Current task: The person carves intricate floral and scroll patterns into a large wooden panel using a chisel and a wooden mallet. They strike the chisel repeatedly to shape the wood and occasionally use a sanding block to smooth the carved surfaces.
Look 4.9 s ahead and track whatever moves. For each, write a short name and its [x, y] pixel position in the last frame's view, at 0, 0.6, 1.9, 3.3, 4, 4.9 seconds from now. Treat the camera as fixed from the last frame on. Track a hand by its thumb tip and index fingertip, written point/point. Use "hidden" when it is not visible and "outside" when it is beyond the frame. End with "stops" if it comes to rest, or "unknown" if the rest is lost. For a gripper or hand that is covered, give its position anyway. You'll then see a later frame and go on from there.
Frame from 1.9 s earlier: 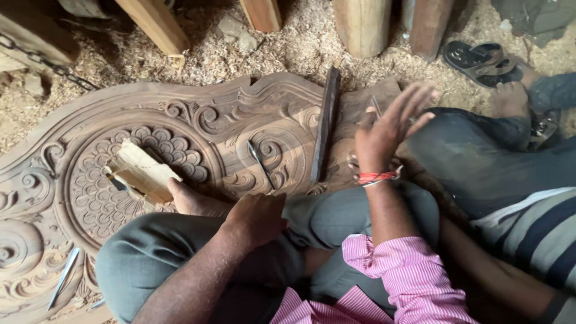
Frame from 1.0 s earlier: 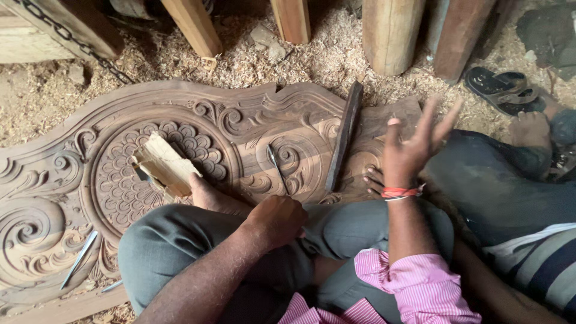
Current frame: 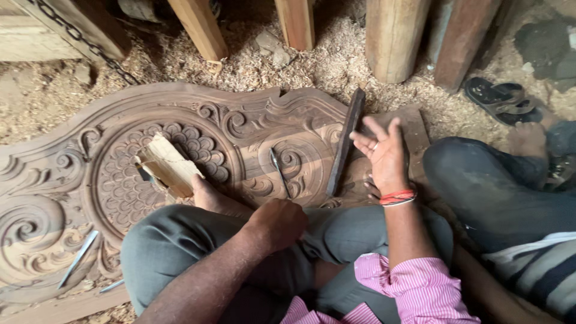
left hand: [299, 237]/[294, 229] [302, 232]/[292, 219] [302, 221]/[293, 210] [287, 170]/[274, 167] [278, 168]/[274, 169] [284, 176]/[274, 177]
right hand: [379, 124]/[411, 111] [353, 157]/[361, 143] [338, 162]/[351, 143] stops

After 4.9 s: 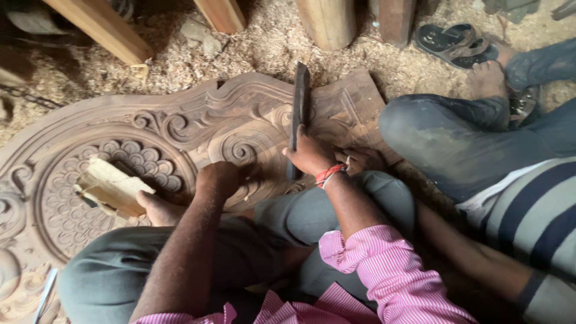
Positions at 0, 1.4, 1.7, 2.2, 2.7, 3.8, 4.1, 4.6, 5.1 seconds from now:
small dark metal chisel: [247, 171] [256, 180] stops
small folded piece of sandpaper: [88, 201] [88, 201] [88, 201] [67, 214] [209, 174] [217, 141] [219, 134] hidden hidden
left hand: [241, 177]/[232, 180] [207, 155]/[207, 141] [69, 216]/[61, 214] [65, 212]/[60, 212] [204, 166]/[210, 176] [151, 123]/[150, 100] [154, 123]/[155, 103] [158, 126]/[157, 105] [160, 122]/[159, 105]
right hand: [286, 151]/[305, 127] [295, 151]/[309, 130] [284, 150]/[293, 130] [288, 148]/[292, 134] [222, 187]/[207, 176] [228, 151]/[227, 145] [216, 140]/[213, 129] [218, 145]/[213, 141] [225, 156]/[228, 156]

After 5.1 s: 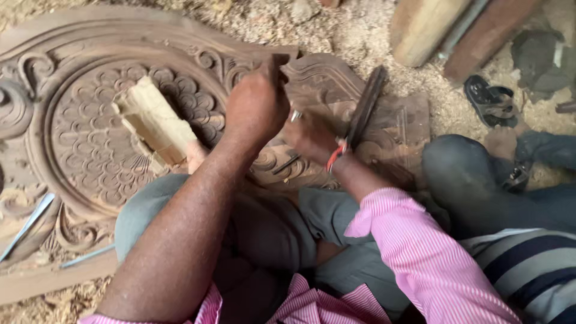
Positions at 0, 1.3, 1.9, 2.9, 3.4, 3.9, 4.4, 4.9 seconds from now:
small folded piece of sandpaper: hidden hidden hidden [298, 108] [304, 105] [302, 108] [287, 96] [331, 104]
left hand: [273, 76]/[280, 56] [281, 84]/[294, 63] [260, 91]/[261, 71] [280, 72]/[283, 34] [290, 70]/[293, 36] [294, 63]/[296, 26] [307, 72]/[316, 42] [289, 76]/[291, 65]
right hand: [286, 132]/[287, 133] [275, 137]/[268, 126] [316, 115]/[314, 104] [304, 115]/[298, 102] [306, 117]/[305, 103] [310, 114]/[303, 99] [288, 111]/[282, 102] [333, 122]/[330, 118]

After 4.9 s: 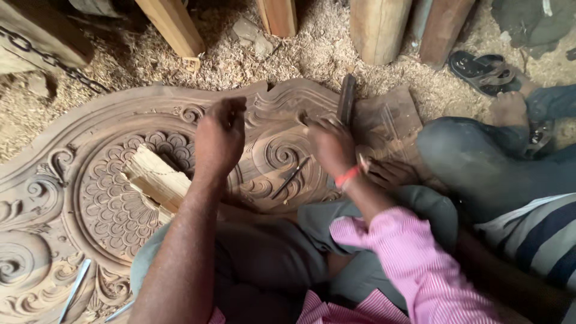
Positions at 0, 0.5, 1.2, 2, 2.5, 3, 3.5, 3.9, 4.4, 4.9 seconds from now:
small folded piece of sandpaper: [302, 119] [288, 153] [236, 130] [289, 134] [316, 146] hidden hidden hidden hidden hidden
left hand: [239, 113]/[241, 103] [296, 164]/[290, 159] [240, 144]/[237, 147] [291, 141]/[290, 136] [311, 153]/[319, 141] [304, 163]/[316, 149] [304, 167]/[314, 154] [299, 164]/[306, 150] [305, 166]/[314, 152] [309, 161]/[317, 146]
right hand: [308, 135]/[305, 132] [303, 155]/[295, 156] [309, 129]/[303, 123] [370, 100]/[358, 97] [387, 96]/[372, 92] [405, 94]/[387, 91] [405, 95]/[388, 91] [407, 95]/[389, 90] [405, 93]/[386, 90] [404, 93]/[384, 90]

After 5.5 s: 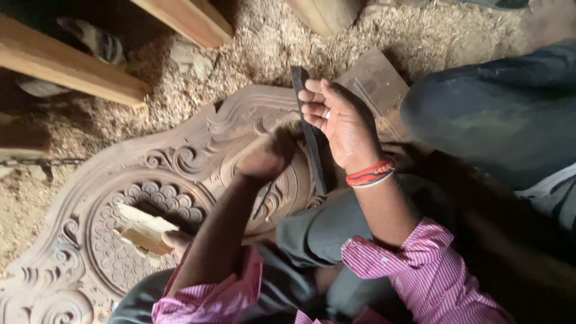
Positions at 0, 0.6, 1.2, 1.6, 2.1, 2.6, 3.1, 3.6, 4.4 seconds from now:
small folded piece of sandpaper: [290, 128] [279, 134] [267, 140] [238, 152] [247, 144] [282, 135] [275, 143] [269, 152] [264, 154]
left hand: [282, 158]/[287, 141] [278, 146]/[274, 148] [208, 198]/[196, 191] [225, 200]/[219, 196] [217, 200]/[222, 194] [219, 199]/[224, 193] [221, 195]/[227, 188] [225, 195]/[231, 188] [226, 192]/[231, 185]
right hand: [327, 87]/[310, 89] [318, 86]/[303, 88] [271, 142]/[270, 135] [251, 155]/[239, 149] [253, 144]/[251, 143] [276, 132]/[277, 131] [278, 143]/[278, 139] [276, 151]/[268, 149] [271, 152]/[270, 150]

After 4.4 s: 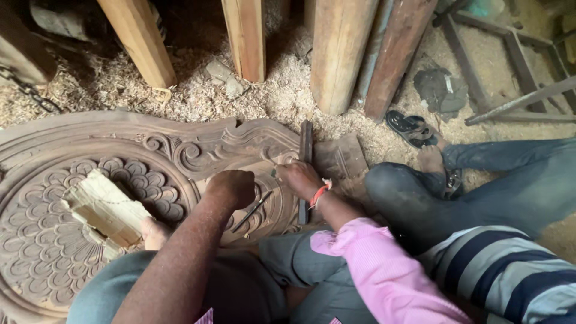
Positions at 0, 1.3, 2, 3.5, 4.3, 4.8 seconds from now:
small folded piece of sandpaper: [275, 173] [272, 194] [279, 191] [290, 174] [274, 182] [274, 182]
left hand: [248, 189]/[246, 186] [274, 199]/[261, 196] [281, 197]/[276, 187] [287, 174]/[274, 171] [266, 174]/[254, 151] [277, 201]/[266, 185]
right hand: [283, 173]/[282, 172] [272, 205]/[271, 190] [288, 195]/[282, 188] [292, 182]/[286, 171] [286, 177]/[279, 165] [280, 184]/[273, 168]

